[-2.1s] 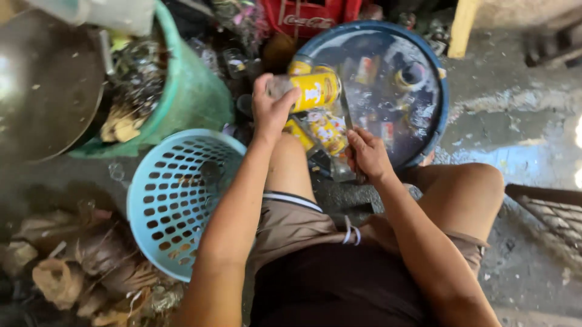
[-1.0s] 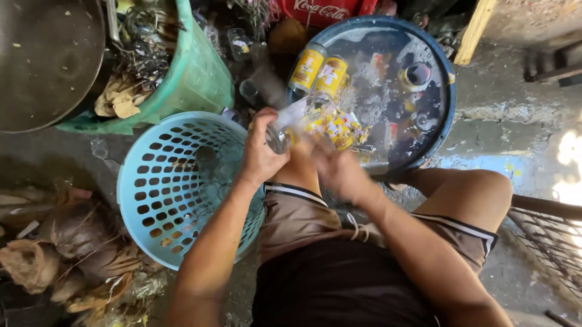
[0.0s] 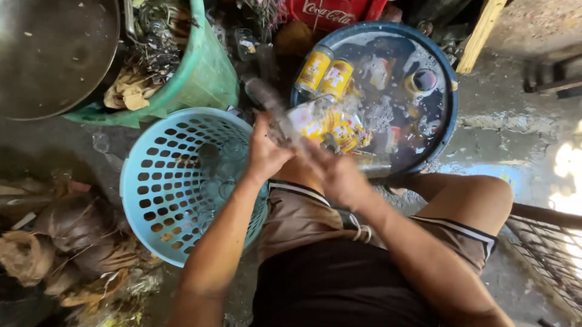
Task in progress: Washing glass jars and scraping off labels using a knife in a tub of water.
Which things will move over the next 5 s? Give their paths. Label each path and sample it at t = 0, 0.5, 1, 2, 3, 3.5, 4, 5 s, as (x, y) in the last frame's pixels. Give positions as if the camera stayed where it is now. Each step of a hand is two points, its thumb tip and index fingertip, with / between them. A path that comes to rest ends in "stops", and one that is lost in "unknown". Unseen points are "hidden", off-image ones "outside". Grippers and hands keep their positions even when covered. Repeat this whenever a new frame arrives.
clear glass jar with yellow label: (306, 121) (303, 125) (310, 124) (316, 127) (317, 123) (316, 124) (303, 117) (298, 119)
long kitchen knife: (286, 127) (342, 106) (300, 112) (314, 122) (294, 126) (300, 110) (297, 116) (348, 114)
left hand: (305, 145)/(286, 115) (297, 146)/(275, 111) (297, 150)/(285, 112) (309, 152)/(290, 115) (306, 150)/(291, 117) (307, 150)/(289, 115) (298, 144)/(278, 118) (284, 147)/(274, 105)
right hand: (302, 167)/(302, 144) (345, 138)/(343, 126) (322, 158)/(317, 140) (322, 159)/(322, 152) (333, 132)/(333, 114) (324, 163)/(326, 160) (315, 163)/(308, 142) (353, 133)/(347, 144)

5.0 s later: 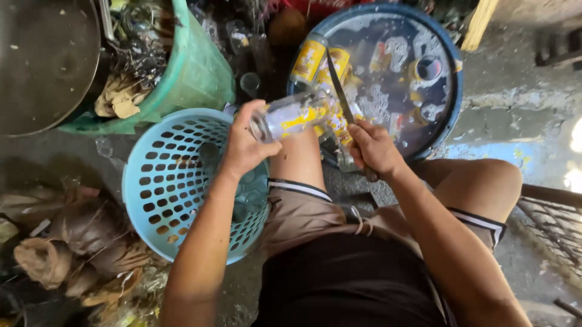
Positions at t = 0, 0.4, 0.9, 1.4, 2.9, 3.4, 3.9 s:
long kitchen knife: (345, 106) (338, 114) (324, 120) (315, 116) (280, 109) (317, 91) (305, 94)
left hand: (280, 146)/(266, 104) (272, 115)/(258, 102) (293, 137)/(265, 110) (292, 139)/(267, 108) unknown
right hand: (351, 125)/(345, 137) (351, 136)/(351, 150) (343, 150)/(341, 135) (320, 140)/(319, 129) (288, 152)/(287, 125) (310, 135)/(306, 112) (298, 141)/(294, 118)

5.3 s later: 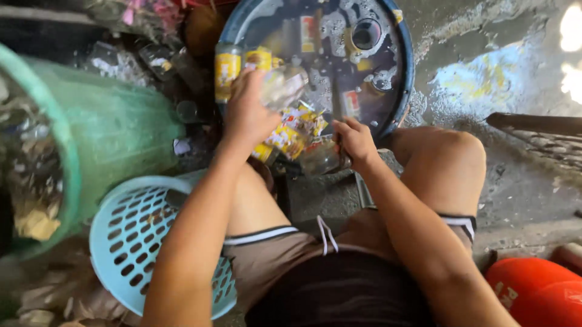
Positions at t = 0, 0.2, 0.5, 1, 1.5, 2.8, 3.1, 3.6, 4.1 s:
clear glass jar with yellow label: (283, 87) (308, 67) (317, 64) (299, 52) (221, 131) (218, 173) (214, 172) (213, 167) (212, 163)
long kitchen knife: (340, 141) (354, 118) (341, 107) (331, 90) hidden (209, 170) (220, 156) (228, 142) (209, 180)
left hand: (274, 112)/(265, 76) (296, 77)/(302, 55) (303, 74)/(310, 48) (299, 88)/(291, 52) (224, 156)/(191, 121) (220, 202)/(188, 179) (221, 200)/(185, 175) (221, 194)/(186, 170) (219, 188)/(182, 166)
right hand: (333, 122)/(333, 127) (347, 127)/(348, 132) (340, 121)/(343, 126) (326, 120)/(326, 121) (315, 147)/(312, 151) (258, 189)/(254, 169) (249, 200)/(244, 176) (251, 191)/(246, 168) (246, 201)/(239, 182)

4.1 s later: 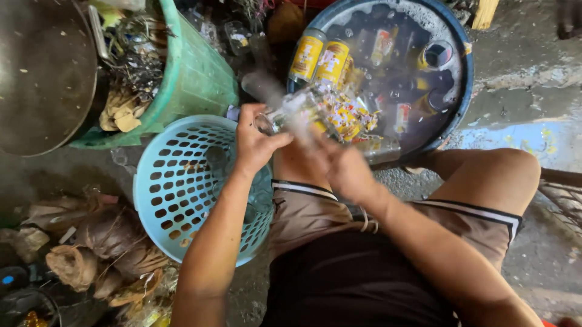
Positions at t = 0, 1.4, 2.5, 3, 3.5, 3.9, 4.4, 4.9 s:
clear glass jar with yellow label: (293, 112) (297, 111) (383, 72) (379, 72) (362, 64) (316, 103) (305, 105) (304, 104)
long kitchen knife: (293, 120) (288, 125) (402, 127) (410, 115) (404, 99) (335, 112) (345, 109) (338, 116)
left hand: (291, 135)/(267, 107) (295, 135)/(269, 108) (367, 86)/(376, 60) (365, 80)/(375, 58) (352, 83)/(344, 50) (307, 127)/(291, 97) (302, 131)/(284, 96) (301, 125)/(280, 98)
right hand: (319, 147)/(316, 130) (318, 152)/(317, 139) (401, 132)/(389, 141) (405, 123)/(398, 129) (399, 116)/(394, 114) (346, 146)/(343, 129) (340, 140)/(340, 128) (343, 147)/(341, 131)

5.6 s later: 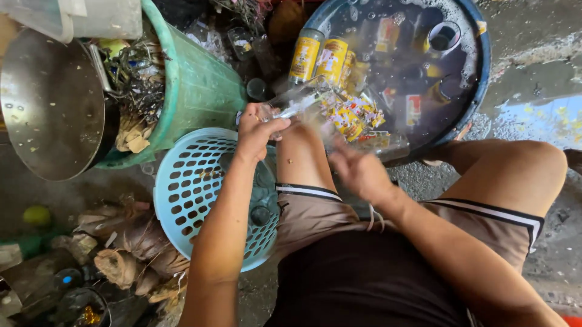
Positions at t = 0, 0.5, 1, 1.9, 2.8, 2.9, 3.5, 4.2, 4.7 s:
clear glass jar with yellow label: (293, 104) (294, 105) (293, 109) (291, 106) (299, 108) (296, 111) (297, 110) (307, 108) (306, 107)
long kitchen knife: (316, 125) (303, 138) (296, 131) (338, 112) (281, 138) (293, 119) (288, 120) (287, 119) (288, 129)
left hand: (288, 120)/(271, 109) (290, 119)/(271, 109) (292, 131)/(273, 107) (282, 124)/(259, 105) (291, 139)/(268, 110) (290, 141)/(268, 111) (288, 139)/(268, 110) (291, 133)/(284, 111) (296, 141)/(276, 109)
right hand: (332, 155)/(331, 138) (326, 159)/(326, 157) (319, 153)/(317, 146) (350, 132)/(356, 156) (306, 157)/(315, 157) (309, 149)/(308, 140) (317, 143)/(319, 134) (320, 144)/(328, 144) (324, 160)/(323, 152)

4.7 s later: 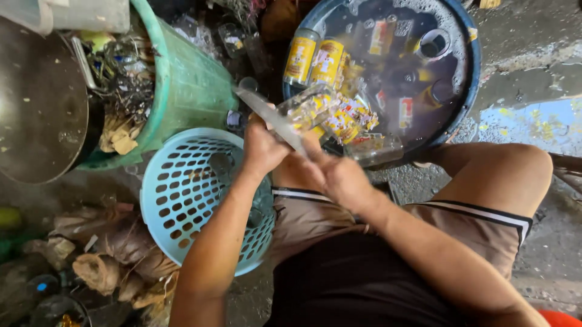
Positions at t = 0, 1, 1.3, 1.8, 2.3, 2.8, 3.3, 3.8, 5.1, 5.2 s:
clear glass jar with yellow label: (305, 110) (355, 75) (375, 59) (372, 60) (354, 63) (297, 122) (291, 125) (298, 121) (284, 127) (282, 128)
long kitchen knife: (285, 132) (404, 102) (399, 109) (398, 110) (405, 98) (289, 144) (291, 101) (322, 98) (292, 122) (313, 111)
left hand: (294, 144)/(274, 112) (340, 99)/(335, 63) (362, 67)/(371, 44) (355, 68)/(367, 48) (336, 84)/(330, 46) (286, 152)/(265, 121) (287, 154)/(270, 121) (289, 152)/(274, 117) (288, 153)/(265, 120) (286, 151)/(262, 120)
right hand: (321, 164)/(320, 155) (400, 111)/(392, 129) (394, 115)/(389, 122) (395, 113)/(389, 119) (398, 117)/(400, 113) (316, 165)/(317, 149) (317, 148)/(314, 131) (327, 138)/(331, 147) (318, 144)/(334, 163) (320, 146)/(330, 153)

